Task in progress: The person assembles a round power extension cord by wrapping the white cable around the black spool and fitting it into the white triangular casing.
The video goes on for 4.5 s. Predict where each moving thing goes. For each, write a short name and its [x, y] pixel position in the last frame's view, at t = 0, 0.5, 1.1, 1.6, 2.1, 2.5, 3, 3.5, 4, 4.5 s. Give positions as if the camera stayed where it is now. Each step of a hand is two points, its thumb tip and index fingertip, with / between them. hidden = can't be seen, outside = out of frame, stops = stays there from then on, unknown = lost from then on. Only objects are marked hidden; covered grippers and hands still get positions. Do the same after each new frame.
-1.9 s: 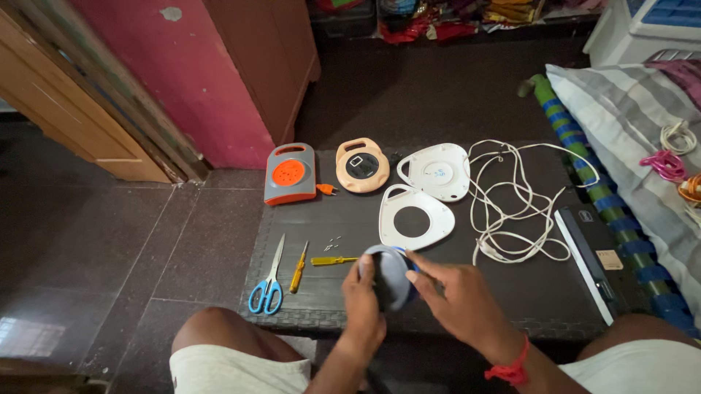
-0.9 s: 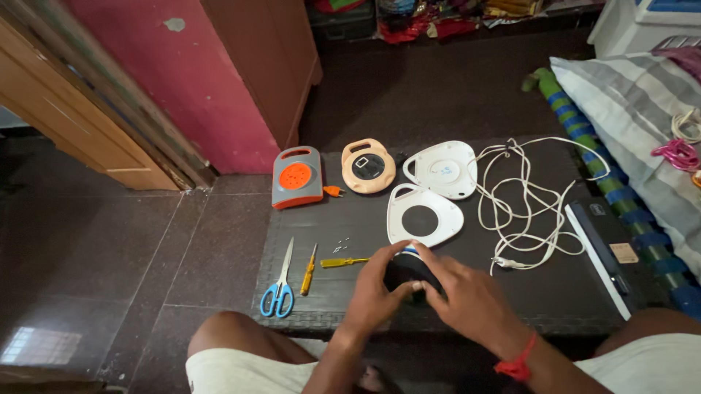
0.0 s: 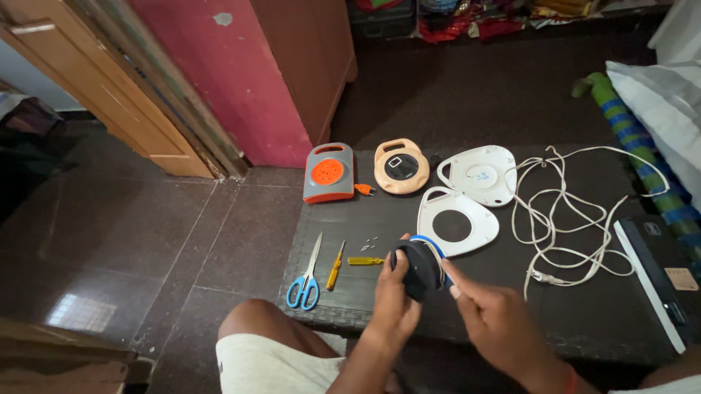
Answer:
black and blue cable spool: [419, 268] [438, 276] [446, 291] [436, 291] [430, 284] [446, 289] [428, 284] [434, 290] [438, 282] [430, 275]
white power cable with plug: [567, 219] [562, 219] [573, 219] [569, 222] [577, 229] [578, 228] [565, 225] [565, 225] [562, 225] [566, 230]
left hand: [399, 250]/[408, 236] [424, 275]/[427, 259] [447, 290]/[453, 248] [435, 281]/[439, 269] [404, 272]/[407, 256] [439, 275]/[424, 235] [411, 258]/[420, 250] [406, 269]/[412, 248] [428, 267]/[431, 248] [416, 265]/[409, 234]
right hand: [454, 291]/[445, 259] [444, 290]/[450, 239] [482, 287]/[471, 269] [466, 280]/[463, 267] [436, 317]/[455, 257] [468, 286]/[457, 251] [458, 286]/[452, 264] [445, 287]/[442, 249] [469, 283]/[466, 263] [446, 293]/[443, 244]

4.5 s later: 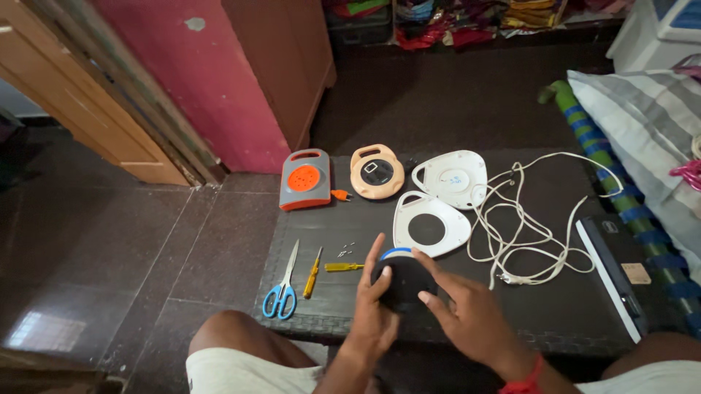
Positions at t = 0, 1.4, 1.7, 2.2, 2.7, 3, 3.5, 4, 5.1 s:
black and blue cable spool: [403, 279] [410, 295] [406, 289] [404, 288] [411, 291] [409, 288] [412, 298] [388, 281] [408, 286]
white power cable with plug: [528, 230] [521, 233] [520, 238] [516, 239] [515, 237] [517, 238] [517, 238] [506, 259] [515, 258]
left hand: [389, 269]/[382, 238] [414, 282]/[418, 260] [392, 265]/[400, 259] [355, 266]/[383, 244] [383, 271]/[400, 264] [378, 263]/[392, 257] [404, 276]/[408, 262] [362, 264]/[373, 259] [398, 264]/[405, 252]
right hand: [418, 297]/[415, 248] [428, 290]/[415, 267] [424, 292]/[422, 264] [421, 294]/[412, 255] [427, 301]/[421, 259] [426, 302]/[419, 266] [424, 290]/[417, 261] [408, 313]/[407, 265] [424, 278]/[420, 255]

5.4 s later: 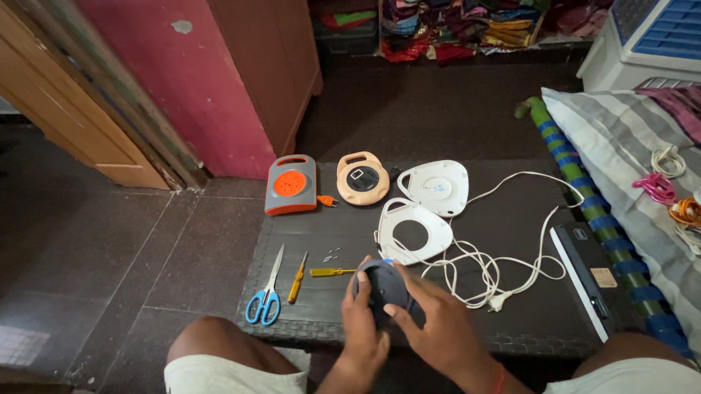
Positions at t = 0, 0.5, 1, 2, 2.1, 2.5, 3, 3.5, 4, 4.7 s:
black and blue cable spool: [383, 292] [411, 283] [412, 286] [401, 294] [401, 292] [393, 296] [379, 288] [387, 290] [412, 287] [392, 294]
white power cable with plug: [493, 263] [502, 260] stops
left hand: [359, 273]/[371, 260] [378, 268]/[400, 265] [380, 272]/[399, 271] [365, 265]/[394, 258] [366, 265]/[395, 255] [379, 271]/[387, 265] [360, 262]/[369, 257] [349, 274]/[372, 259] [378, 282]/[385, 257] [382, 272]/[390, 262]
right hand: [389, 307]/[397, 262] [432, 275]/[422, 254] [430, 277]/[421, 255] [422, 288]/[419, 261] [423, 286]/[421, 262] [405, 296]/[402, 265] [420, 298]/[406, 271] [398, 301]/[408, 256] [434, 276]/[423, 256] [402, 298]/[398, 265]

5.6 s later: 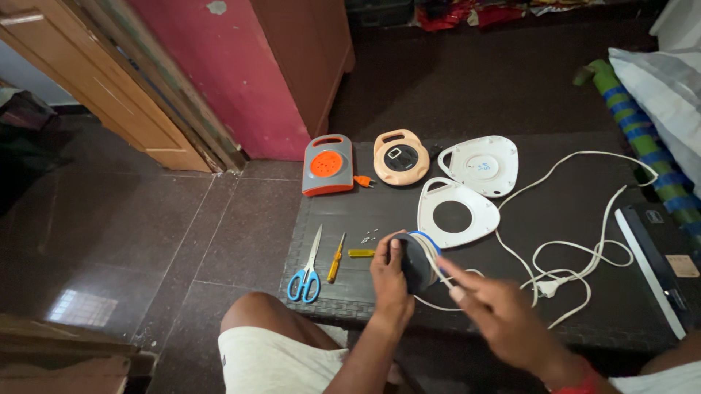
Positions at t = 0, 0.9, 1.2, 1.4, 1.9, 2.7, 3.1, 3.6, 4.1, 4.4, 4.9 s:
black and blue cable spool: [417, 262] [418, 257] [436, 254] [440, 259] [440, 267] [428, 273] [432, 267] [425, 272] [443, 276] [441, 274] [412, 265]
white power cable with plug: [552, 245] [562, 241] [568, 242] [564, 243] [564, 245] [557, 244] [561, 243] [562, 243] [570, 243] [574, 243] [565, 243]
left hand: [395, 239]/[404, 233] [374, 243]/[395, 235] [396, 252]/[404, 213] [411, 260]/[421, 221] [416, 255]/[434, 249] [405, 249]/[420, 246] [410, 250]/[421, 238] [392, 267]/[412, 256] [433, 255]/[432, 231] [432, 250]/[436, 231] [388, 240]/[400, 231]
right hand: [454, 289]/[438, 255] [443, 278]/[451, 246] [462, 264]/[459, 237] [467, 265]/[460, 238] [468, 277]/[460, 251] [438, 282]/[437, 245] [461, 267]/[450, 242] [431, 280]/[440, 243] [452, 268]/[438, 241] [449, 266]/[443, 241] [436, 279]/[434, 251]

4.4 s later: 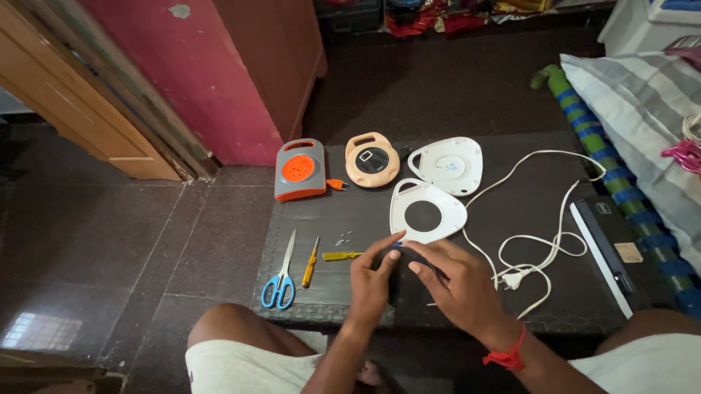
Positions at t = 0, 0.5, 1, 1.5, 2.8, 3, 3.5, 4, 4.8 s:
black and blue cable spool: [407, 274] [381, 267] [387, 266] [399, 272] [409, 275] [396, 267] [401, 269] [401, 267] [412, 276]
left hand: [399, 251]/[404, 232] [358, 243]/[370, 233] [360, 250]/[377, 237] [394, 256]/[397, 237] [404, 259]/[406, 236] [375, 248]/[384, 235] [396, 255]/[395, 239] [397, 266]/[396, 247] [406, 269]/[405, 252]
right hand: [414, 265]/[408, 242] [402, 279]/[401, 252] [399, 287]/[397, 248] [417, 270]/[409, 248] [417, 268]/[410, 245] [411, 274]/[407, 236] [416, 270]/[409, 246] [433, 267]/[424, 254] [439, 268]/[442, 268]

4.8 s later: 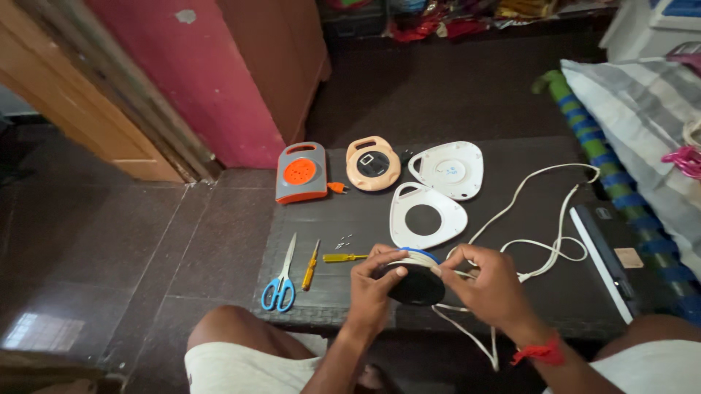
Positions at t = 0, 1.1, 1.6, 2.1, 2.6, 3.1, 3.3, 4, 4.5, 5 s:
black and blue cable spool: [414, 278] [401, 277] [411, 279] [406, 282] [377, 283] [408, 304] [424, 300] [401, 292] [417, 270] [415, 269]
white power cable with plug: [528, 242] [531, 241] [527, 241] [537, 249] [501, 249] [557, 268] [558, 266] [525, 250] [525, 244] [524, 242]
left hand: [408, 270]/[408, 254] [376, 259]/[389, 250] [414, 268]/[411, 243] [393, 261]/[398, 248] [366, 259]/[370, 250] [389, 265]/[405, 262] [409, 263]/[424, 262] [378, 258]/[395, 256] [395, 253]/[395, 242] [399, 244]/[414, 235]
right hand: [441, 270]/[444, 270] [410, 290]/[410, 245] [420, 274]/[412, 250] [413, 271]/[404, 252] [488, 219]/[480, 218] [475, 316]/[459, 246] [469, 317]/[464, 257] [421, 297]/[417, 280] [433, 263]/[425, 238] [444, 265]/[438, 252]

